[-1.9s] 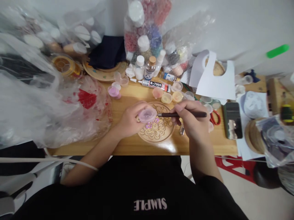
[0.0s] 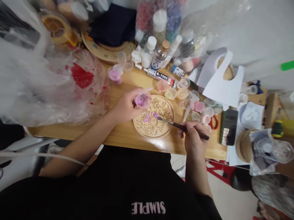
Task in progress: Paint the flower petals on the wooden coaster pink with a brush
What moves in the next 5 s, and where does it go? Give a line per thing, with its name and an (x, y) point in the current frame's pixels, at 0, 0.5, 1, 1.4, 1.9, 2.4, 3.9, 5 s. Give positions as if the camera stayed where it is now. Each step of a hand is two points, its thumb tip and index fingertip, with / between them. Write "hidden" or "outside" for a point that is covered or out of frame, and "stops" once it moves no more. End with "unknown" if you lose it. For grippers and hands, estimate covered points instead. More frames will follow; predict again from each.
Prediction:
dark-handled palette knife: (183, 128) (181, 128) (181, 128) (180, 129) (181, 128) (183, 129) (201, 139) (178, 128)
small flip-lid pot of pink paint: (142, 100) (143, 101) (143, 101) (143, 101) (143, 101) (143, 101) (138, 95) (139, 95)
left hand: (149, 107)/(148, 101) (149, 107)/(148, 103) (148, 108)/(150, 103) (148, 108)/(151, 102) (149, 108)/(151, 102) (149, 107)/(147, 102) (147, 103)/(141, 95) (147, 102)/(144, 97)
right hand: (186, 122)/(181, 128) (182, 122)/(179, 126) (181, 123)/(179, 126) (180, 124)/(177, 127) (181, 123)/(179, 126) (184, 123)/(181, 128) (219, 136)/(199, 135) (182, 124)/(178, 129)

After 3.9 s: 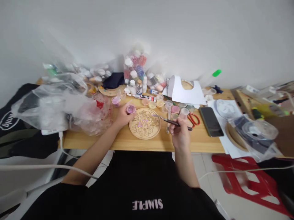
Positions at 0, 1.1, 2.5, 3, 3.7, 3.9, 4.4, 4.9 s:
dark-handled palette knife: (173, 123) (162, 125) (161, 124) (161, 123) (163, 111) (157, 101) (148, 91) hidden
small flip-lid pot of pink paint: (131, 109) (131, 109) (131, 109) (131, 109) (132, 110) (130, 109) (126, 100) (159, 109)
left hand: (138, 113)/(133, 109) (137, 112)/(135, 109) (137, 111)/(135, 109) (138, 111)/(135, 109) (138, 112)/(136, 110) (137, 111)/(135, 106) (137, 103)/(130, 100) (170, 112)/(159, 113)
right hand: (178, 115)/(173, 122) (163, 120)/(163, 126) (162, 120)/(162, 125) (161, 120)/(162, 125) (168, 103)/(167, 112) (159, 93)/(156, 103) (139, 94)/(128, 93) (201, 109)/(202, 130)

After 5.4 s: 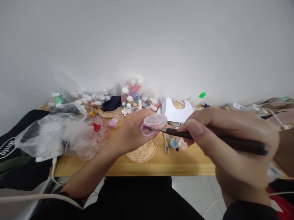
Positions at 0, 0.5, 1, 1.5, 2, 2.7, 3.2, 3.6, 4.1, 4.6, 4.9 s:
dark-handled palette knife: (207, 138) (176, 117) (164, 129) (164, 137) (165, 150) (162, 149) (162, 150) (161, 152) (160, 152) (159, 153) (157, 154)
small flip-lid pot of pink paint: (150, 126) (147, 121) (144, 126) (140, 132) (129, 127) stops
left hand: (160, 126)/(154, 129) (153, 122)/(150, 121) (151, 128)/(148, 127) (148, 134)/(143, 133) (139, 131)/(132, 129) (139, 131)/(133, 129) (141, 131)/(133, 129) (141, 130)/(133, 129) (138, 132)/(133, 130) stops
right hand: (183, 124)/(186, 143) (170, 106)/(169, 118) (168, 119)/(166, 128) (169, 129)/(167, 137) (168, 144)/(168, 152) (164, 143)/(164, 151) (164, 144)/(163, 151) (162, 147)/(160, 152) (161, 148)/(159, 153) (159, 150)/(158, 155) (156, 151)/(155, 156)

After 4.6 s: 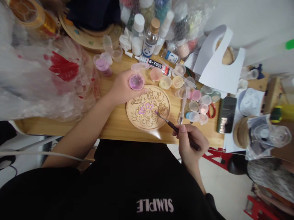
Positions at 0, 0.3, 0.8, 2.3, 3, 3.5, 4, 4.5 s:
dark-handled palette knife: (178, 130) (175, 133) (175, 131) (176, 130) (169, 130) stops
small flip-lid pot of pink paint: (136, 81) (136, 82) (136, 82) (112, 106) (132, 84) stops
round wooden coaster with flower pattern: (148, 108) (148, 108) (148, 108) (145, 114) stops
left hand: (146, 91)/(140, 86) (147, 90)/(140, 86) (142, 87)/(140, 84) (125, 106)/(119, 107) (140, 86)/(134, 86) stops
right hand: (179, 127)/(175, 132) (175, 129)/(173, 135) (175, 125)/(172, 136) (180, 125)/(173, 133) (170, 130)/(167, 133) (167, 132)/(165, 134) stops

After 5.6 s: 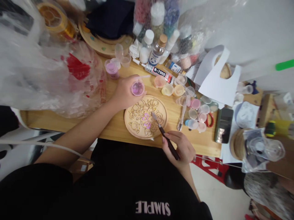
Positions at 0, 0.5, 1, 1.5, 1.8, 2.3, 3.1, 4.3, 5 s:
dark-handled palette knife: (165, 136) (165, 136) (168, 137) (176, 131) (174, 131) (173, 132) (173, 132) (190, 129) hidden
small flip-lid pot of pink paint: (138, 89) (138, 89) (138, 89) (138, 89) (138, 89) (138, 89) (138, 89) (140, 91) (175, 96)
left hand: (144, 92)/(140, 90) (144, 92)/(141, 90) (144, 93)/(141, 90) (145, 93)/(141, 90) (144, 93)/(141, 90) (144, 93)/(140, 91) (146, 94)/(141, 91) (153, 95)/(147, 90) (189, 94)/(182, 96)
right hand: (164, 137)/(163, 137) (164, 137)/(163, 137) (167, 138)/(166, 138) (176, 132)/(175, 131) (174, 130)/(174, 131) (174, 130)/(173, 133) (173, 129)/(172, 133) (196, 125)/(191, 131) unknown

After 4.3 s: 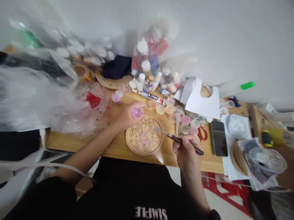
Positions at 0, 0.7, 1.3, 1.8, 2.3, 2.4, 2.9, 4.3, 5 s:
dark-handled palette knife: (179, 141) (219, 152) (273, 169) (292, 181) (286, 187) (283, 187) (273, 199) (248, 142) (250, 150)
small flip-lid pot of pink paint: (137, 112) (159, 117) (166, 123) (167, 123) (168, 118) (168, 119) (168, 119) (160, 111) (161, 112)
left hand: (148, 115)/(143, 111) (168, 115)/(163, 117) (185, 121)/(175, 125) (188, 121)/(174, 123) (185, 116)/(177, 120) (182, 116)/(177, 118) (178, 112)/(172, 119) (173, 112)/(166, 114) (176, 112)/(167, 116)
right hand: (182, 137)/(180, 142) (211, 137)/(205, 153) (256, 143)/(235, 163) (265, 147)/(241, 165) (265, 148)/(237, 170) (256, 147)/(240, 174) (240, 154)/(223, 175) (242, 108)/(212, 139) (243, 116)/(212, 143)

